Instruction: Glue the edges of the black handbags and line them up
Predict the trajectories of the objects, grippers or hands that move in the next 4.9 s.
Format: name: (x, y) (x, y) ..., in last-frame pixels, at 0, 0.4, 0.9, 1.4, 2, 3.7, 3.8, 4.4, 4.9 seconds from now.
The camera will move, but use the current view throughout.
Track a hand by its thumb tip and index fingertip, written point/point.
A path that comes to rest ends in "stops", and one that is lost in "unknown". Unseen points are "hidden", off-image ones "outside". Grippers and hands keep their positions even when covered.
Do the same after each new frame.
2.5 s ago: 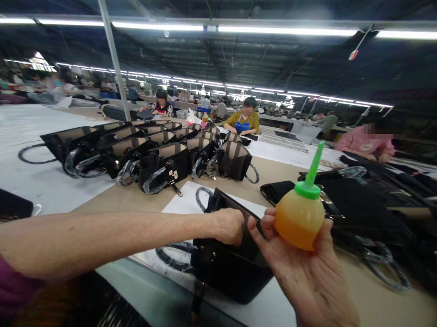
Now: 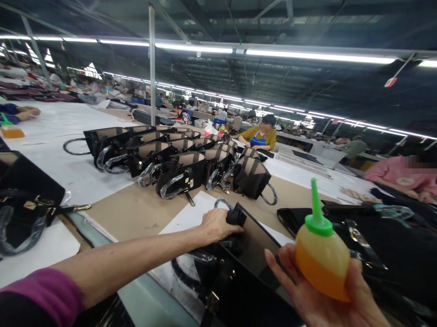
glue squeeze bottle with green nozzle: (323, 259) (323, 259) (335, 290) (327, 301) (302, 275) (297, 279) (295, 282) (293, 285) (293, 286)
black handbag with tan interior: (244, 272) (245, 276) (223, 265) (186, 284) (186, 285) (185, 291) (185, 291) (185, 295) (184, 297)
left hand: (245, 232)/(229, 224) (231, 223)/(230, 226) (242, 205)/(244, 207) (227, 240)/(228, 242) (228, 245)/(229, 245) (229, 253)/(228, 252) stops
right hand: (347, 248)/(315, 242) (346, 248)/(314, 240) (362, 285)/(315, 271) (319, 306)/(331, 277) (300, 277)/(311, 259) (294, 283)/(303, 267) (291, 286)/(301, 270) (292, 285)/(299, 272) (292, 284)/(298, 272)

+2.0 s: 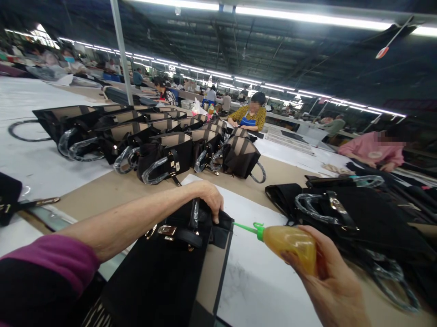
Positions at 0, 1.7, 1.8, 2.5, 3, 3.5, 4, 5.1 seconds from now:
glue squeeze bottle with green nozzle: (289, 247) (284, 251) (282, 254) (280, 255) (280, 256) (276, 274) (275, 308) (272, 262)
black handbag with tan interior: (174, 268) (173, 274) (173, 274) (173, 278) (172, 280) (172, 282) (172, 285) (189, 234)
right hand: (288, 250)/(298, 231) (281, 255)/(291, 239) (279, 258)/(288, 242) (279, 256)/(285, 243) (279, 256)/(284, 243) (276, 275)/(280, 260) (272, 308)/(275, 285) (275, 261)/(277, 244)

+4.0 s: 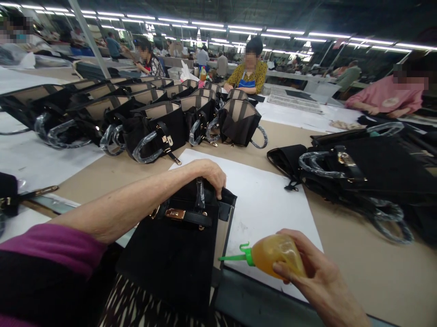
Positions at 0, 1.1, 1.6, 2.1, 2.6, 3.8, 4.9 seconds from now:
glue squeeze bottle with green nozzle: (277, 257) (274, 219) (279, 209) (262, 228) (257, 238) (257, 217) (252, 230)
black handbag with tan interior: (178, 247) (184, 203) (187, 205) (186, 205) (182, 218) (166, 219) (159, 241)
left hand: (220, 201)/(219, 200) (216, 170)/(213, 169) (218, 171)/(215, 172) (214, 179)/(214, 178) (198, 200)/(198, 199) (187, 209)/(195, 190) (173, 237)/(184, 216)
right hand: (274, 258)/(276, 238) (276, 218)/(280, 202) (279, 215)/(287, 195) (260, 230)/(265, 216) (257, 239)/(260, 224) (257, 220)/(262, 202) (252, 231)/(256, 218)

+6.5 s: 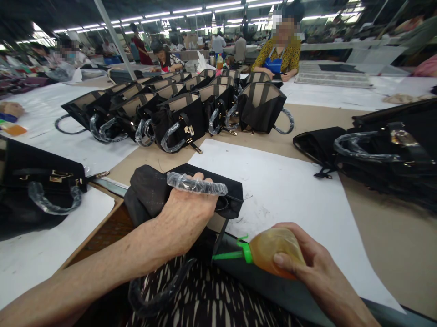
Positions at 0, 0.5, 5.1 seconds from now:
glue squeeze bottle with green nozzle: (275, 252) (278, 246) (275, 138)
black handbag with tan interior: (187, 216) (186, 216) (198, 186)
left hand: (203, 209)/(211, 198) (203, 208)/(211, 197) (176, 164)/(164, 139)
right hand: (273, 250)/(272, 238) (278, 242)/(276, 237) (298, 118)/(279, 120)

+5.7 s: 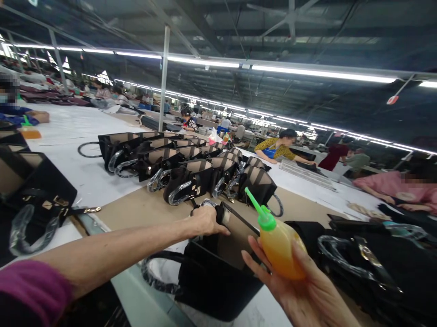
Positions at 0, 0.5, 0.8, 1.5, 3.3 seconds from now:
glue squeeze bottle with green nozzle: (281, 247) (308, 255) (330, 284) (332, 310) (310, 293)
black handbag with tan interior: (220, 262) (225, 255) (231, 254) (223, 262) (197, 271)
left hand: (231, 234)/(215, 220) (226, 227)/(226, 217) (241, 217)/(242, 219) (237, 226)/(239, 231) (223, 230)/(227, 234)
right hand: (295, 237)/(278, 227) (332, 254)/(300, 244) (355, 283)/(312, 267) (372, 322)/(325, 293) (318, 307)/(298, 268)

